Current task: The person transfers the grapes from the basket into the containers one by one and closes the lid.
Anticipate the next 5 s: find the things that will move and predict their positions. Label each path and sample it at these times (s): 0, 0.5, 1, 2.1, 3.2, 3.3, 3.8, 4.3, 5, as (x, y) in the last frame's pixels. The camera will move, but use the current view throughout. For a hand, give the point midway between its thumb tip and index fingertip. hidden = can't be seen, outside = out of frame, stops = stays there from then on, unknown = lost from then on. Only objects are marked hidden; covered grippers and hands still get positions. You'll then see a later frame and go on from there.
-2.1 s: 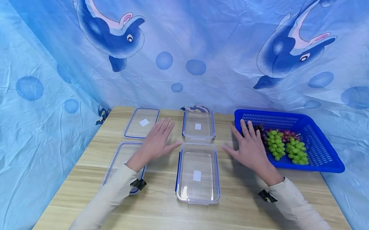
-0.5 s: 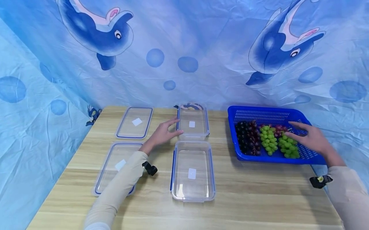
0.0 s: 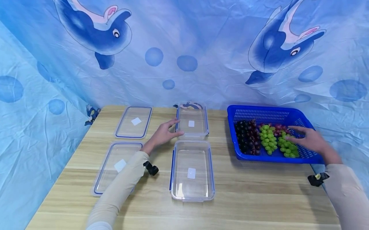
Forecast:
green grape bunch: (288, 146) (288, 146) (288, 145) (291, 140) (266, 115) (262, 113) (237, 107) (211, 106) (193, 113)
right hand: (287, 133) (285, 137) (285, 140) (293, 137) (269, 111) (265, 109) (237, 101) (209, 99) (189, 106)

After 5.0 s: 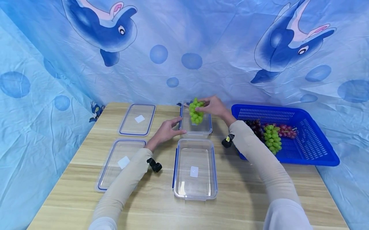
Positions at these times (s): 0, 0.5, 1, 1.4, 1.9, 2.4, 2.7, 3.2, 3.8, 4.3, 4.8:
green grape bunch: (197, 111) (192, 118) (190, 121) stops
right hand: (193, 105) (188, 112) (185, 116) (184, 117) (190, 112) (202, 103) (221, 102) (257, 111) (275, 127) (273, 132) (271, 135)

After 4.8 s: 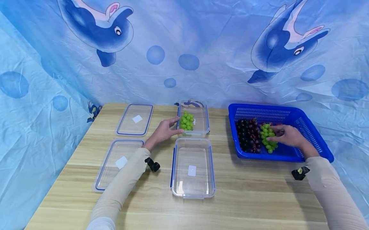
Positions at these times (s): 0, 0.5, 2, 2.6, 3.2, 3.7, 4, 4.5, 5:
green grape bunch: (269, 138) (268, 140) (271, 138) (273, 130) (267, 121) (249, 112) (234, 108) (214, 106) (203, 111)
right hand: (267, 134) (265, 134) (271, 133) (275, 125) (270, 114) (251, 105) (235, 100) (213, 98) (202, 104)

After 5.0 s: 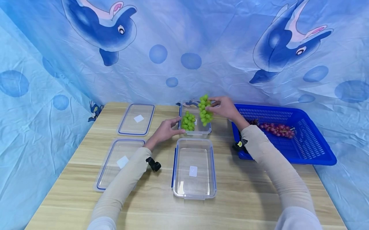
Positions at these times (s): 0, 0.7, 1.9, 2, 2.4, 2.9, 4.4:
green grape bunch: (205, 110) (201, 117) (202, 121) stops
right hand: (203, 104) (197, 112) (199, 115) (199, 114) (209, 104) (248, 98) (277, 122)

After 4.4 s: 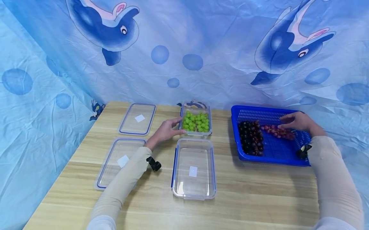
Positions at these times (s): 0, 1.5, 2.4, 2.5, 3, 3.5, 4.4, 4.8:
red grape bunch: (278, 132) (275, 130) (279, 117) (278, 114) (262, 105) (234, 98) (200, 98) (196, 101)
right hand: (278, 124) (279, 132) (283, 117) (282, 115) (265, 105) (235, 99) (199, 98) (195, 101)

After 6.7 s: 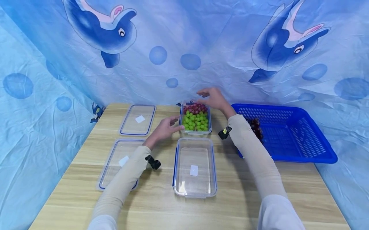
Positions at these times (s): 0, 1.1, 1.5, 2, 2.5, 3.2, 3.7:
small clear lid with blue seal: (138, 120) (138, 120) (138, 120) (138, 120) (137, 119) (146, 113) (172, 109)
left hand: (178, 121) (122, 108) (117, 116) (118, 121) (117, 122) (124, 115) (151, 111)
right hand: (193, 97) (152, 113) (146, 120) (144, 125) (144, 124) (157, 117) (184, 112)

